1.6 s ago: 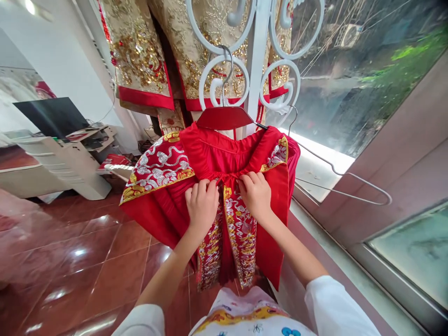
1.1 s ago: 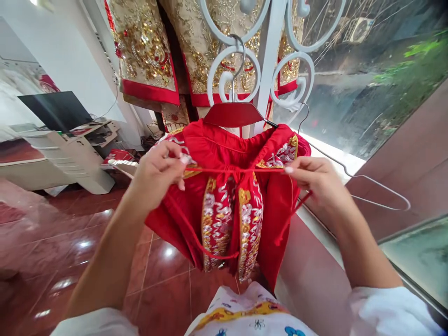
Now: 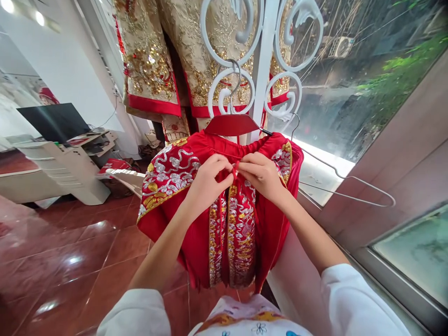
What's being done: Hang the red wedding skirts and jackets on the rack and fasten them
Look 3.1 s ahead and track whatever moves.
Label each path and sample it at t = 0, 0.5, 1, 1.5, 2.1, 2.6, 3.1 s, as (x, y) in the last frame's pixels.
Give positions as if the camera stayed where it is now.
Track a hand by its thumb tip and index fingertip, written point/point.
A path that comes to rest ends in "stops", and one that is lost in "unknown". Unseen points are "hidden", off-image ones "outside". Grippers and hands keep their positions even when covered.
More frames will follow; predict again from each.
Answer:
red embroidered pleated skirt: (227, 210) (227, 211) (222, 213) (228, 207) (224, 214) (256, 214) (256, 214)
left hand: (231, 174)/(232, 176) (225, 175)/(224, 171) (254, 170)/(248, 157) (259, 155)/(251, 160) (261, 165)/(251, 171) unknown
right hand: (239, 169)/(233, 172) (251, 170)/(255, 170) (289, 169)/(291, 176) (343, 165)/(343, 181) (332, 141)/(325, 160) unknown

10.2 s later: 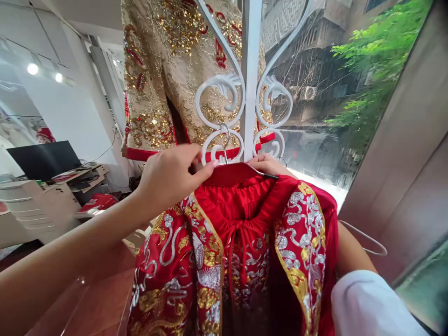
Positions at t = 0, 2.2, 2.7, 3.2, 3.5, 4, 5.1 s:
red embroidered wedding jacket: (178, 266) (163, 245) (177, 238) (185, 233) (195, 245) (311, 196) (283, 224)
left hand: (217, 168)/(209, 170) (262, 161)/(252, 167) (294, 154)/(284, 152) (292, 151)/(290, 145) (342, 220)/(334, 197) (346, 279)/(348, 240) unknown

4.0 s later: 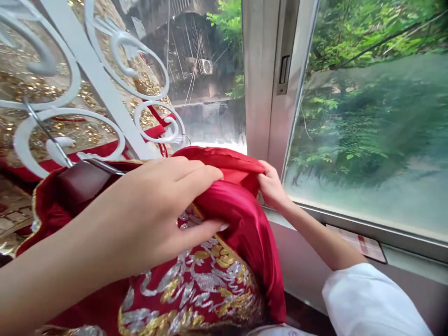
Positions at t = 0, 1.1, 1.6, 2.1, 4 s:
red embroidered wedding jacket: (217, 163) (201, 199) (178, 217) (192, 228) (178, 246)
right hand: (256, 171)/(250, 167) (238, 244)/(226, 223) (244, 210)/(240, 216) (249, 222)/(245, 225) (224, 214)/(220, 216)

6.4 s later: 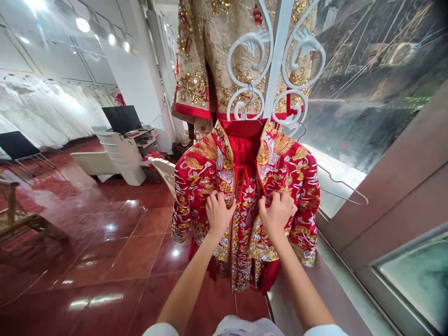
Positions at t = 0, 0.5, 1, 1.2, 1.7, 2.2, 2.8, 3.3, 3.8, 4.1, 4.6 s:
red embroidered wedding jacket: (242, 196) (243, 193) (241, 187) (242, 180) (240, 178) (239, 178) (239, 183) (240, 186) stops
left hand: (232, 203)/(225, 199) (242, 202)/(244, 198) (224, 246)/(220, 251) (221, 246)/(223, 249) (241, 277)/(236, 265) (245, 274)/(238, 259) (245, 274)/(238, 259) (247, 274)/(245, 266) (247, 274)/(246, 264) (246, 275)/(244, 263) (246, 279)/(239, 263)
right hand: (263, 199)/(267, 200) (242, 194)/(243, 202) (255, 255)/(261, 254) (252, 252)/(256, 250) (254, 268)/(254, 262) (257, 280)/(258, 265) (254, 276)/(260, 264) (257, 276)/(263, 265) (256, 278)/(261, 269) (255, 277)/(261, 269) (253, 275)/(258, 268)

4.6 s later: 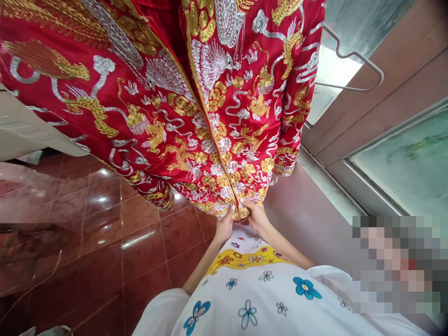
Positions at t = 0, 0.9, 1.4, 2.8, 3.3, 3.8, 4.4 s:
red embroidered pleated skirt: (199, 208) (199, 208) (199, 208) (199, 208) (199, 208) (203, 212) (207, 200)
red embroidered wedding jacket: (204, 112) (204, 108) (204, 114) (206, 113) (189, 107) (183, 106) (201, 139)
dark red wooden hanger: outside outside outside outside outside outside (188, 55)
left hand: (235, 206)/(225, 195) (233, 209)/(226, 199) (229, 196)/(222, 191) (212, 162)/(212, 172) (57, 16)/(52, 42) outside (103, 113)/(99, 114)
right hand: (240, 201)/(244, 193) (237, 207)/(239, 213) (220, 171)/(219, 175) unknown

